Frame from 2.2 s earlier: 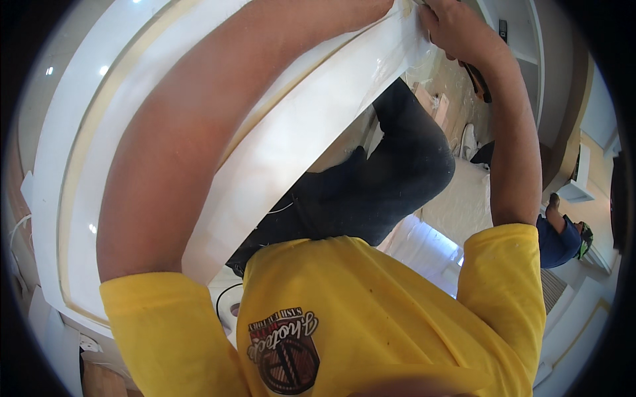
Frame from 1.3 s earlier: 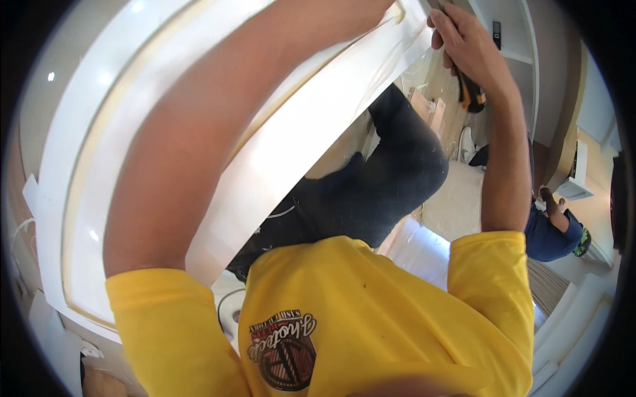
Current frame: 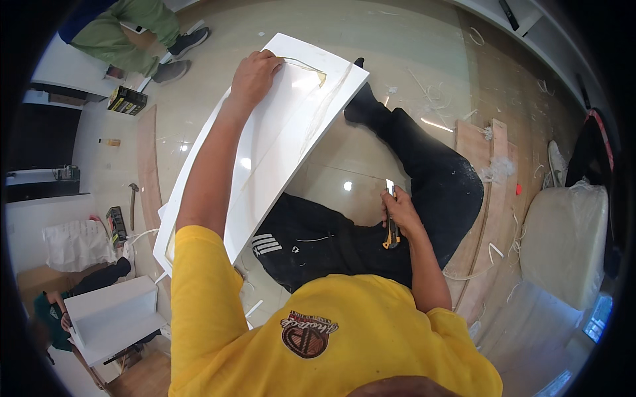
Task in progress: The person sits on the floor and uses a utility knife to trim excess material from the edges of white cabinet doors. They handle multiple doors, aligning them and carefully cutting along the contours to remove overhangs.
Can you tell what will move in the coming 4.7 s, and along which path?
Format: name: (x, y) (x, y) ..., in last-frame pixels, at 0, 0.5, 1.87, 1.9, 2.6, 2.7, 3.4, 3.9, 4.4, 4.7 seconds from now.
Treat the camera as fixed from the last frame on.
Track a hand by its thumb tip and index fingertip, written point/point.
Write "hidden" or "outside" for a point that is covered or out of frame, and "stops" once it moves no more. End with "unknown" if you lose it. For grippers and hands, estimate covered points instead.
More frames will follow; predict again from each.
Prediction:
white cabinet door: (256, 149) (248, 165) (257, 195) (257, 196) (258, 178) (260, 174) (252, 154) (261, 194) (264, 194) (272, 192)
yellow and black utility knife: (391, 216) (323, 60) (306, 56) (305, 54) (329, 65) (355, 75) (336, 146) (342, 129) (355, 106) (345, 70)
left hand: (279, 66)/(283, 60) (272, 75)/(254, 65) (277, 71)/(264, 67) (277, 71)/(264, 67) (274, 72)/(264, 65) (271, 71)/(262, 63) (211, 116)/(204, 126) (209, 159)/(214, 175) (270, 90)/(264, 79) (275, 81)/(273, 79)
right hand: (381, 191)/(382, 196) (315, 68)/(316, 61) (301, 57)/(303, 52) (303, 54)/(306, 49) (315, 79)/(321, 65) (327, 72)/(337, 66) (319, 115)/(341, 102) (317, 100)/(328, 99) (328, 73)/(342, 76) (313, 57)/(326, 62)

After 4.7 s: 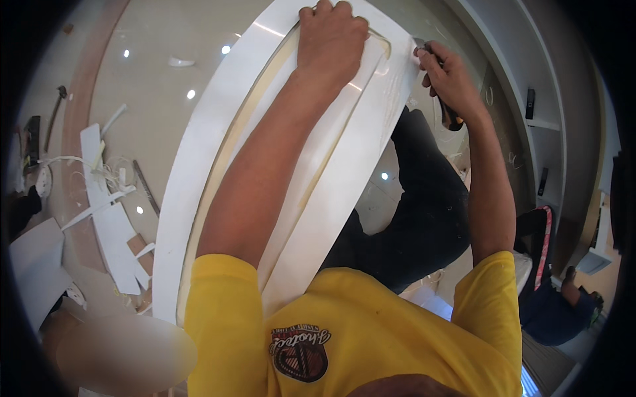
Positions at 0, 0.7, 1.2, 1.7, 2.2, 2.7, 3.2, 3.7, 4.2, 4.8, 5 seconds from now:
yellow and black utility knife: (438, 87) (433, 66) (431, 64) (399, 42) (419, 60) (418, 46) (400, 44) (448, 84) (435, 61) (425, 52) (423, 51)
left hand: (358, 37)/(353, 31) (364, 38)/(363, 39) (362, 37)/(362, 38) (350, 23)/(352, 19) (356, 35)/(357, 37) (358, 40)/(357, 46) (353, 39)/(354, 40) (365, 44)/(361, 45) (366, 45)/(355, 40) stops
right hand: (420, 51)/(420, 61) (406, 45)/(410, 45) (404, 48)/(408, 45) (387, 40)/(395, 41) (391, 46)/(392, 49) (395, 35)/(400, 33) (386, 37)/(386, 32) (417, 37)/(423, 51) (409, 47)/(413, 50) stops

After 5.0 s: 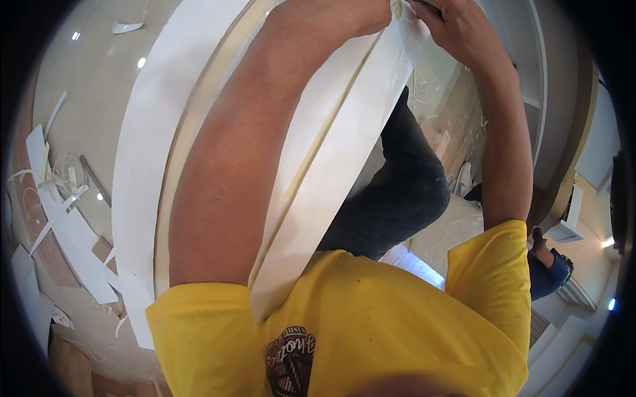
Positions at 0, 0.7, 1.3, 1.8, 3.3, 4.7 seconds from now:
white cabinet door: (250, 149) (253, 148) (252, 150) (251, 150) (245, 127) (199, 159)
yellow and black utility knife: (437, 14) (416, 8) (432, 16) (422, 10) (422, 56) (362, 225)
left hand: outside outside outside (363, 1)/outside (357, 12)/(348, 4) (167, 4)/outside
right hand: (421, 10)/(422, 10) (416, 8)/(422, 15) (422, 12)/(423, 15) (424, 16)/(426, 21) (396, 9)/(413, 9) (367, 196)/(383, 181)

